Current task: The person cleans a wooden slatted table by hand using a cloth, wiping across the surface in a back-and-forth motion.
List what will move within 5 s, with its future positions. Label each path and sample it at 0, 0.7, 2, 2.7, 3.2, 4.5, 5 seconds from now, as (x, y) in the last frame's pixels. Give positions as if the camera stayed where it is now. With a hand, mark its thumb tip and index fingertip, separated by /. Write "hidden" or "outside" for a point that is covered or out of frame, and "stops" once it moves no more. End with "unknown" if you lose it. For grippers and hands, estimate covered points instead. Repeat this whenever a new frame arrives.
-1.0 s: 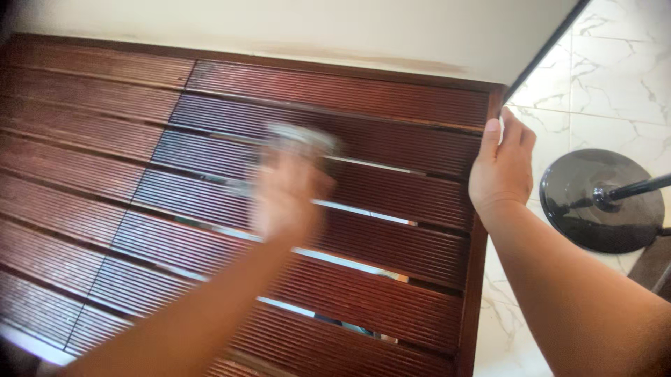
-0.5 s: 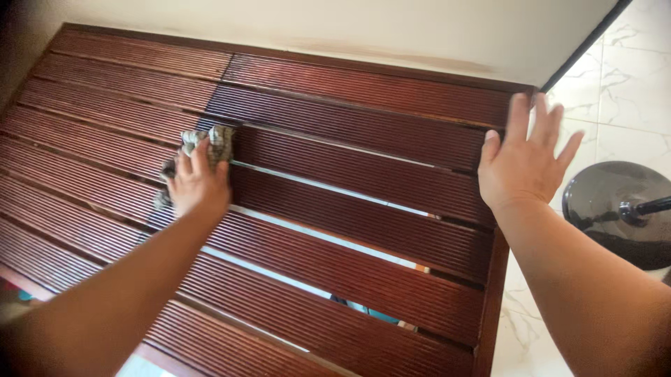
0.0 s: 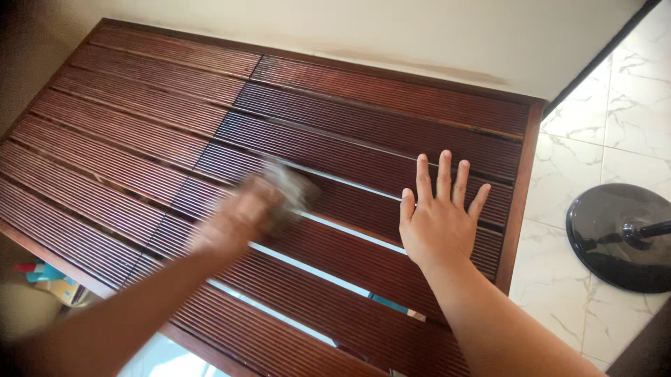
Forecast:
grey striped cleaning cloth: (283, 193) (261, 214) (346, 205) (451, 192) (339, 188) (349, 218) (291, 217)
left hand: (239, 221)/(275, 205) (228, 244)/(252, 219) (217, 214)/(194, 194) (218, 214)/(196, 194) (215, 214)/(196, 194) (215, 214)/(196, 193) (239, 196)/(225, 163)
right hand: (407, 192)/(422, 157) (445, 211)/(464, 176) (314, 223)/(330, 193) (410, 194)/(453, 165) (307, 215)/(313, 192) (325, 258)/(327, 231) (262, 253)/(274, 198)

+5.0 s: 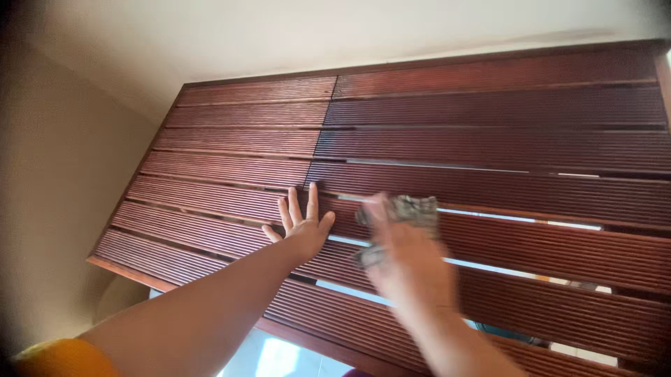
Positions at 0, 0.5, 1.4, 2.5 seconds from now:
grey striped cleaning cloth: (401, 222) (401, 219) (619, 252) (358, 243)
right hand: (377, 264)/(380, 206) (381, 241)/(391, 215) (591, 249)/(643, 244) (342, 277)/(342, 239)

